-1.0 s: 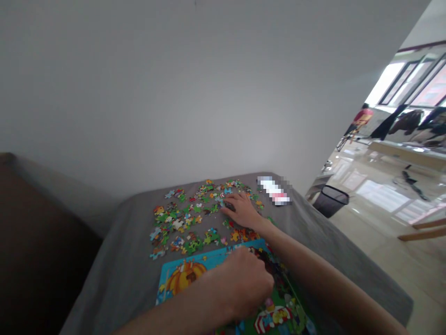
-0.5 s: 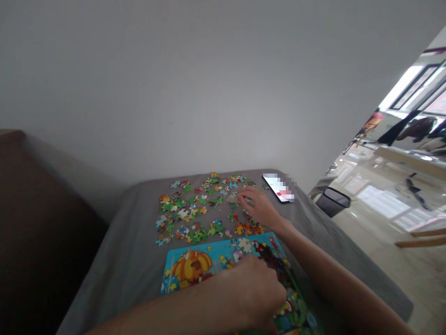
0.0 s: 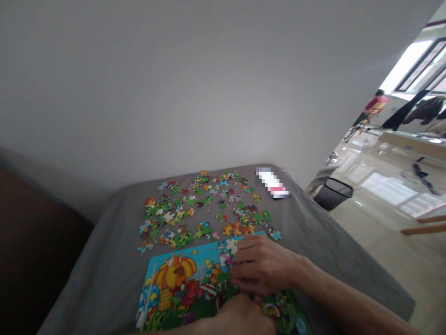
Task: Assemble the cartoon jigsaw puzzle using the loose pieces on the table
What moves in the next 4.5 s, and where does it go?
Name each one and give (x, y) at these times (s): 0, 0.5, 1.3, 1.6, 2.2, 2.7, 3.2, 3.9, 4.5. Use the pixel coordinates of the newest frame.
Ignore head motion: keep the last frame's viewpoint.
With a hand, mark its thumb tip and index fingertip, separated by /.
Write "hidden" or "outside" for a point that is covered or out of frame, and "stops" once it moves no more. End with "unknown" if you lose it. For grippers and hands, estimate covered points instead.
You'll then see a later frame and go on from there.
dark green puzzle piece: hidden (258, 197) (243, 182) (239, 199) (226, 291) hidden hidden hidden hidden
left hand: outside outside (215, 203)/(215, 208) (213, 202)/(213, 207) (213, 207)/(212, 211) (212, 206)/(211, 211) (213, 206)/(211, 211) (212, 206)/(211, 210) (206, 202)/(205, 206)
right hand: (232, 282)/(238, 284) (245, 226)/(243, 233) (244, 183)/(245, 180) (241, 202)/(240, 198) (233, 295)/(226, 296) (243, 210)/(238, 204) (246, 202)/(240, 193) (250, 199)/(249, 185) (264, 199)/(257, 177)

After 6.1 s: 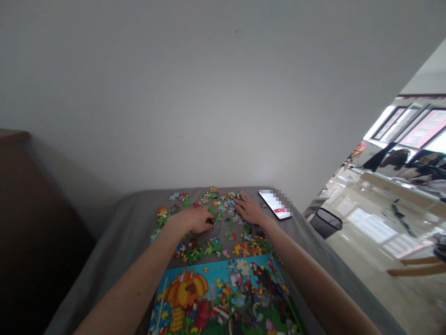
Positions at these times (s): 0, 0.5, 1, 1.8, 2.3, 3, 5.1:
light green puzzle piece: hidden hidden hidden (215, 198) (230, 265) hidden hidden
right hand: (235, 205)/(233, 197) (231, 203)/(229, 193) (228, 198)/(224, 194) (217, 200)/(217, 195) (226, 261)/(227, 260) (243, 204)/(243, 190) (209, 225)/(206, 225)

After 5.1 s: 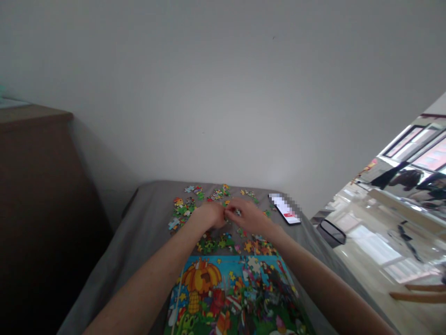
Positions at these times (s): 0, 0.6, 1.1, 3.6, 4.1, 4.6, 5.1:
light blue puzzle piece: (297, 268) (297, 268) (297, 268) (297, 268) (297, 268) (289, 252) (287, 248)
right hand: (225, 219)/(222, 218) (231, 204)/(226, 200) (228, 203)/(221, 191) (244, 205)/(240, 202) (285, 234)/(286, 241) (292, 262)/(294, 249) (272, 236)/(269, 233)

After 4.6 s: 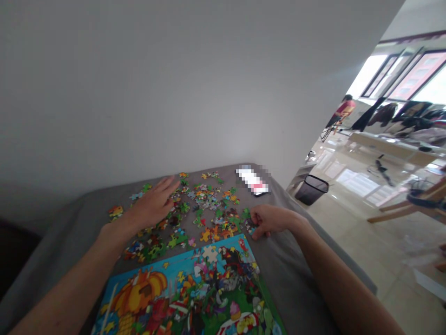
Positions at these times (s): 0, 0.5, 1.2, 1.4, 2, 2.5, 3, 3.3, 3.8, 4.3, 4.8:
light blue puzzle piece: (252, 230) (250, 226) (247, 222) (247, 222) (247, 222) (247, 222) (247, 222) (247, 222) (247, 222) hidden hidden
red and green puzzle piece: (200, 221) (200, 221) (200, 221) (200, 221) (190, 228) (222, 290) (221, 303) stops
left hand: (171, 200)/(178, 183) (195, 217)/(204, 216) (192, 230)/(205, 216) (191, 229)/(199, 214) (190, 236)/(198, 229) (224, 309)/(232, 300) (217, 246)/(219, 222) (206, 240)/(208, 224) (218, 245)/(225, 233) (204, 243)/(205, 235) (221, 250)/(224, 227)
right hand: (254, 240)/(255, 226) (228, 221)/(227, 217) (245, 204)/(239, 202) (246, 203)/(240, 202) (244, 206)/(238, 206) (243, 206)/(238, 205) (244, 212)/(236, 203) (244, 211)/(236, 202) (243, 203)/(237, 192) (234, 220)/(231, 220) (233, 225)/(228, 209)

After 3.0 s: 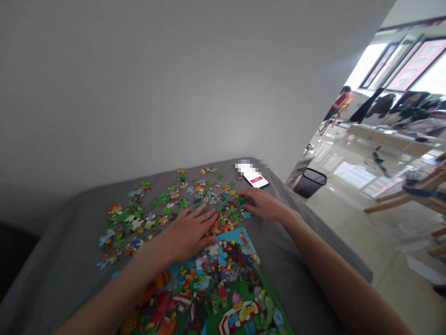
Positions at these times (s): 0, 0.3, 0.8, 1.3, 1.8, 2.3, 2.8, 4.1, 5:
left hand: (218, 239)/(219, 216) (207, 234)/(208, 219) (219, 238)/(226, 226) (205, 237)/(206, 229) (222, 243)/(225, 221) (210, 233)/(211, 218) (201, 237)/(214, 224) (137, 234)/(150, 229) (164, 252)/(173, 240)
right hand: (244, 206)/(236, 197) (244, 205)/(236, 196) (242, 197)/(237, 186) (234, 213)/(231, 214) (233, 219)/(228, 203) (234, 217)/(227, 201) (232, 223)/(223, 207) (218, 232)/(209, 230) (219, 230)/(210, 231)

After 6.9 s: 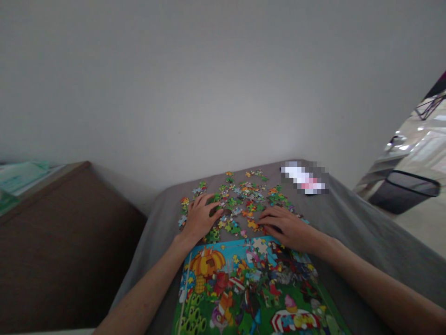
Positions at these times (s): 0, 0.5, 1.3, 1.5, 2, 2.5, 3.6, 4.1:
white and green puzzle piece: hidden (232, 229) (272, 292) (281, 307) stops
left hand: (221, 208)/(221, 204) (228, 230)/(231, 231) (246, 299)/(267, 297) (256, 316)/(276, 312) (229, 237)/(239, 235) (252, 200)/(250, 191) (240, 212)/(244, 204) (242, 213)/(245, 202)
right hand: (265, 228)/(256, 227) (266, 228)/(257, 227) (265, 228)/(257, 227) (265, 228)/(257, 227) (266, 227)/(257, 227) (266, 227)/(258, 226) (271, 215)/(262, 215) (273, 207)/(270, 190)

